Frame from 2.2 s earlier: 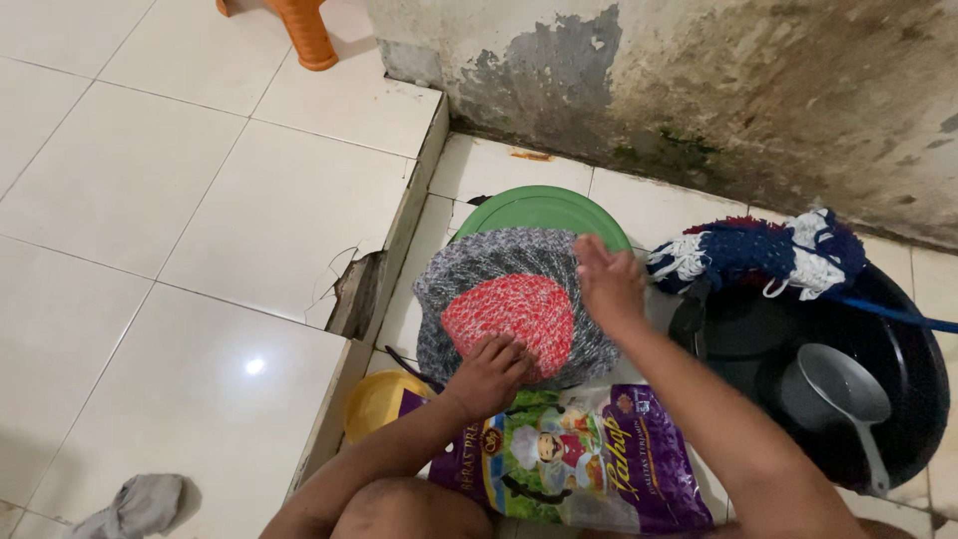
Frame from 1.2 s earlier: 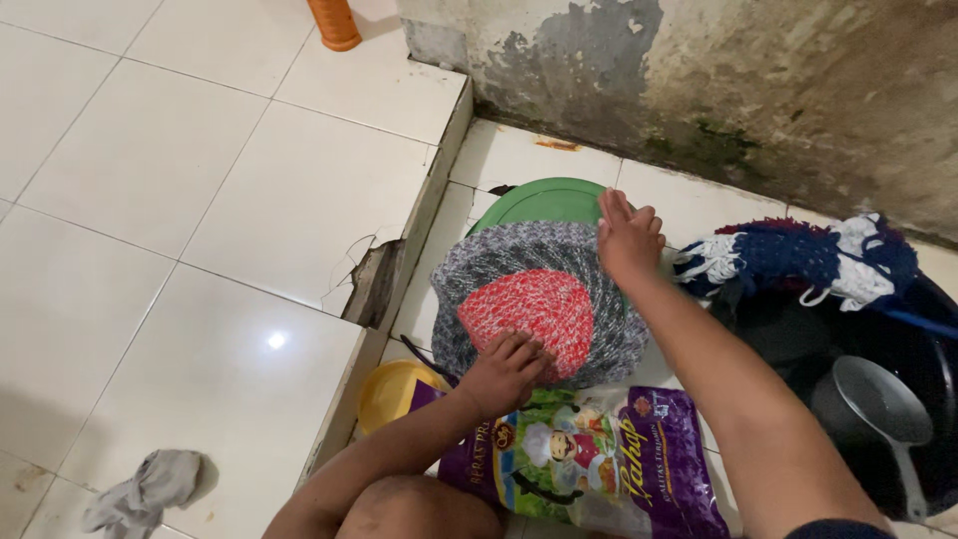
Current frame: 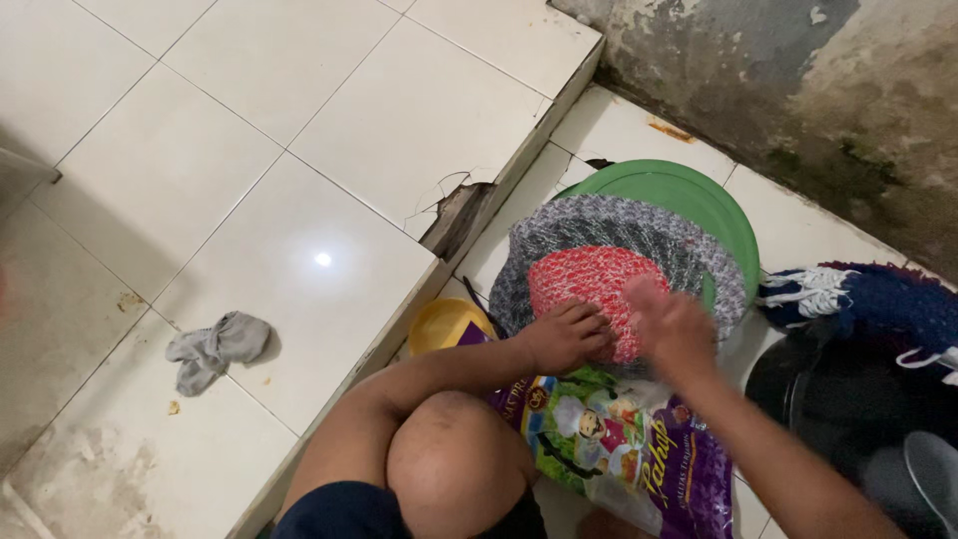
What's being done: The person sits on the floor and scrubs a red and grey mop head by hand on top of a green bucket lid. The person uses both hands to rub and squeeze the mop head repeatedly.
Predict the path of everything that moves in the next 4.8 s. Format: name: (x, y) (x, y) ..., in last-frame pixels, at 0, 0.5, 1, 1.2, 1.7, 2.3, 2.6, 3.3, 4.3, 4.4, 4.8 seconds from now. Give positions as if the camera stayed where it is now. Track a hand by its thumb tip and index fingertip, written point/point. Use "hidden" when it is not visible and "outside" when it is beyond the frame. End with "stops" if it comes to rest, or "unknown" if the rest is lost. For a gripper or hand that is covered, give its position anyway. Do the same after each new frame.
pink scrub brush: (645, 295) (645, 320) (656, 323) (648, 320) (643, 299) (674, 255) (609, 286) (668, 228) (671, 199) (624, 218) (678, 245)
right hand: (637, 316)/(642, 289) (636, 344)/(636, 310) (647, 346)/(643, 313) (639, 347)/(632, 308) (633, 314)/(641, 296) (666, 276)/(662, 239) (606, 304)/(587, 274) (658, 249)/(653, 217) (652, 218)/(666, 183) (623, 244)/(620, 217) (665, 270)/(672, 252)

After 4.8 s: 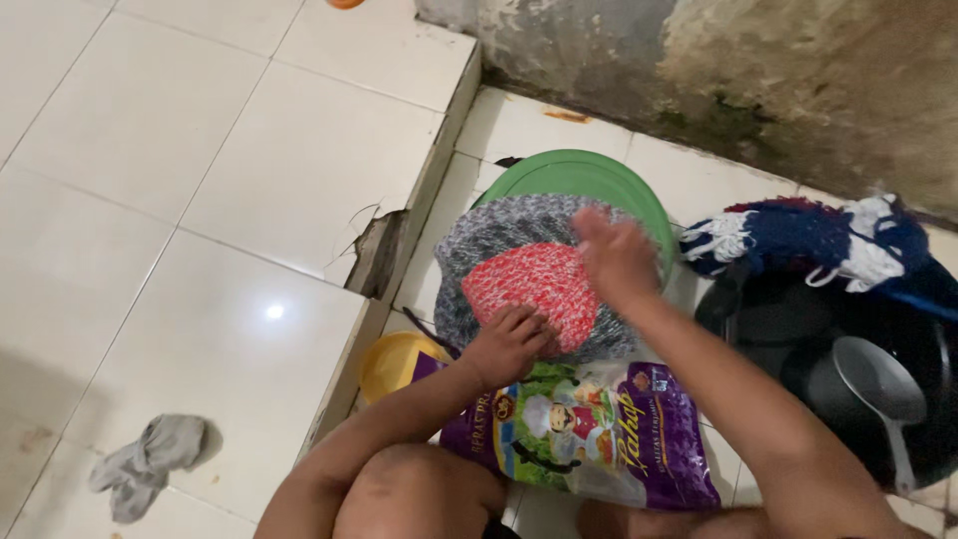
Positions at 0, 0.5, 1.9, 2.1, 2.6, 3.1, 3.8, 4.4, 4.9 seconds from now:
pink scrub brush: (593, 226) (568, 267) (569, 271) (574, 260) (570, 242) (548, 236) (548, 202) (565, 256) (583, 304)
left hand: (531, 355)/(555, 329) (531, 351)/(548, 323) (532, 355)/(547, 330) (532, 355)/(547, 329) (531, 355)/(549, 330) (524, 354)/(549, 328) (528, 355)/(551, 328) (546, 354)/(555, 327) (572, 335)/(581, 289)
right hand: (587, 253)/(589, 233) (571, 292)/(572, 269) (567, 298)/(554, 270) (577, 283)/(568, 260) (567, 258)/(574, 241) (549, 245)/(568, 248) (548, 224)/(549, 208) (590, 285)/(564, 257) (596, 335)/(589, 295)

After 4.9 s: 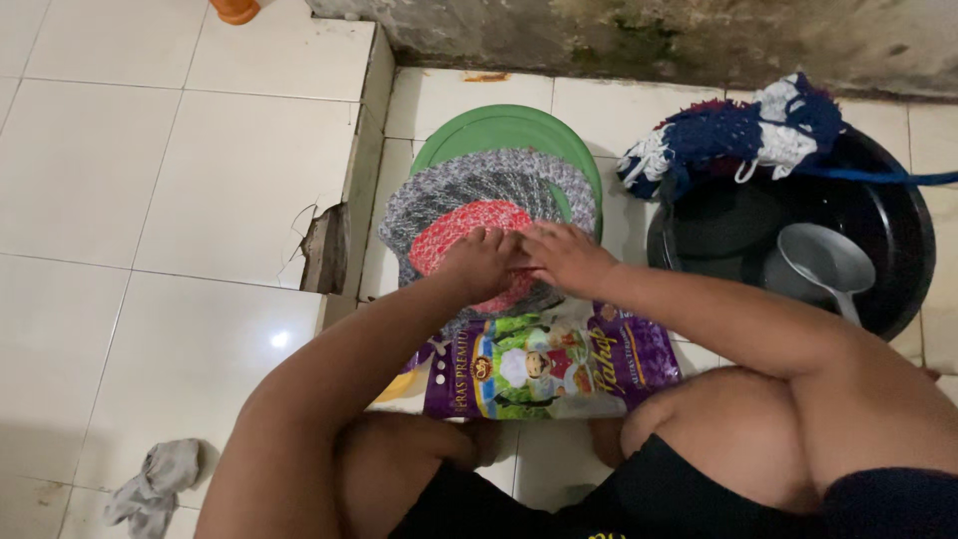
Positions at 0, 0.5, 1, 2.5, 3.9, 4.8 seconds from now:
pink scrub brush: (518, 249) (524, 252) (489, 215) (477, 227) (509, 220) (540, 272)
left hand: (512, 279)/(512, 234) (530, 274)/(515, 239) (499, 231)/(483, 206) (483, 237)/(468, 213) (518, 225)/(507, 221) (535, 277)/(545, 237)
right hand: (538, 276)/(523, 239) (556, 277)/(547, 230) (557, 269)/(548, 232) (566, 273)/(554, 235) (568, 277)/(555, 238) (574, 276)/(555, 235)

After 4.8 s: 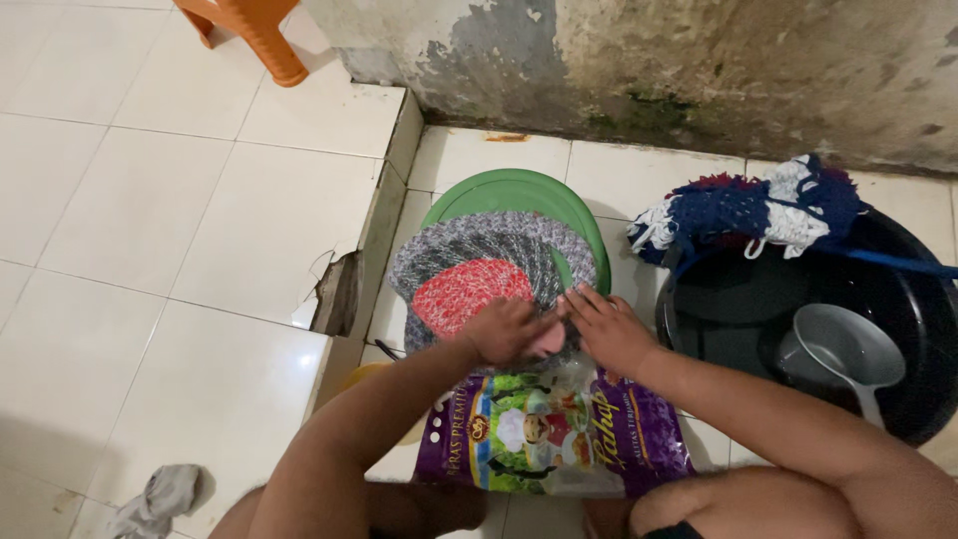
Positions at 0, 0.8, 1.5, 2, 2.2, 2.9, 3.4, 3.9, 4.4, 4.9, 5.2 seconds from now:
pink scrub brush: (546, 337) (481, 241) (532, 300) (547, 283) (479, 224) (531, 328) (526, 334) (536, 325) (539, 317) (520, 298) (495, 261)
left hand: (541, 342)/(552, 303) (494, 258)/(471, 225) (529, 311)/(536, 270) (548, 281)/(543, 284) (502, 239)/(479, 211) (519, 326)/(518, 291) (519, 348)/(529, 305) (524, 346)/(544, 302) (535, 334)/(537, 304) (525, 313)/(526, 283) (496, 280)/(491, 247)

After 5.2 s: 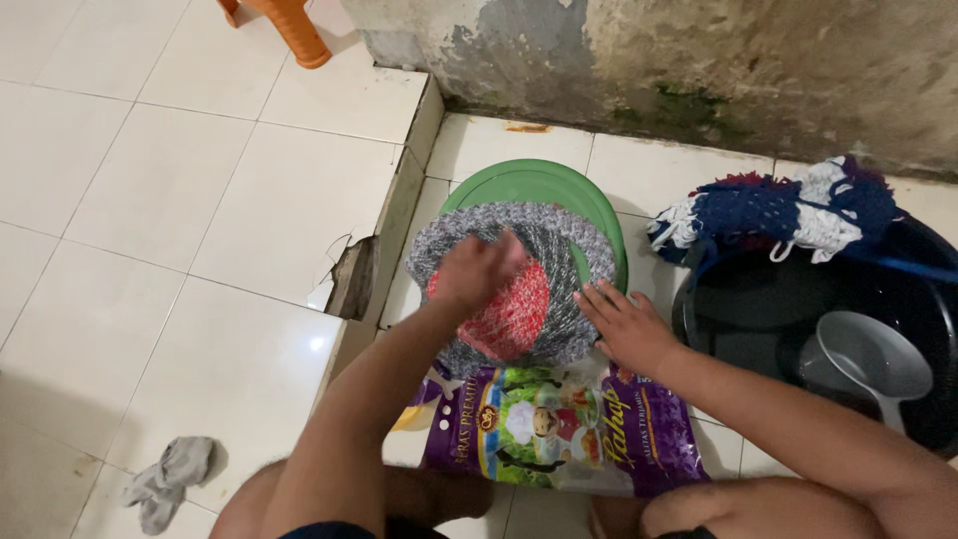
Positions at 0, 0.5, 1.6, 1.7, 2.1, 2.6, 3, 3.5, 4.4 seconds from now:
pink scrub brush: (510, 252) (515, 242) (504, 237) (538, 280) (500, 238) (490, 240) (477, 230) (492, 237) (524, 271)
left hand: (511, 271)/(507, 237) (521, 256)/(514, 219) (514, 253)/(498, 218) (535, 282)/(533, 273) (507, 250)/(489, 230) (493, 256)/(487, 225) (487, 249)/(477, 223) (506, 257)/(495, 224) (524, 290)/(533, 269)

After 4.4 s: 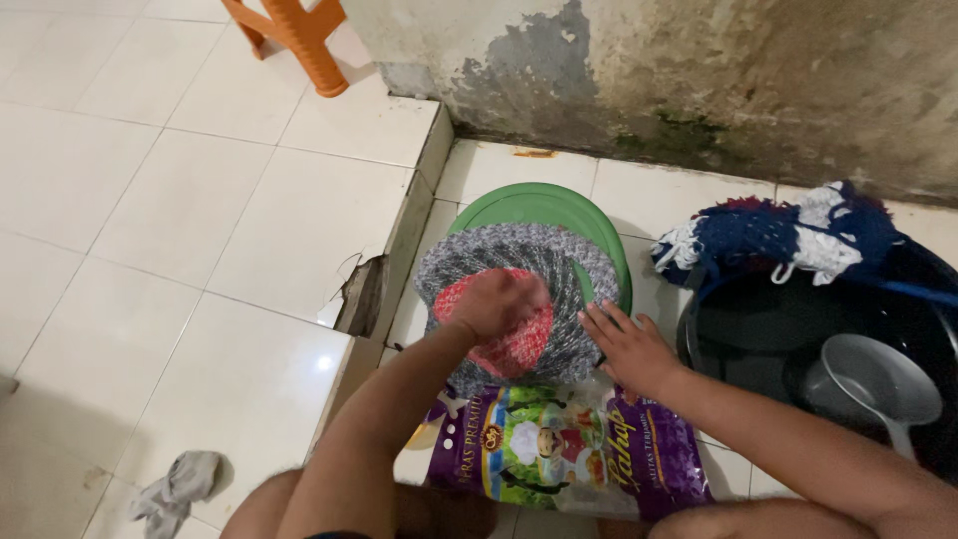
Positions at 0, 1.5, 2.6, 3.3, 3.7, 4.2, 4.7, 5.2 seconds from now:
pink scrub brush: (530, 290) (501, 251) (513, 264) (536, 341) (567, 341) (560, 299) (563, 306) (547, 295)
left hand: (529, 309)/(539, 288) (508, 264)/(496, 241) (516, 280)/(516, 261) (524, 354)/(541, 325) (549, 360)/(569, 328) (549, 314)/(560, 289) (550, 321)/(569, 293) (545, 307)/(553, 299)

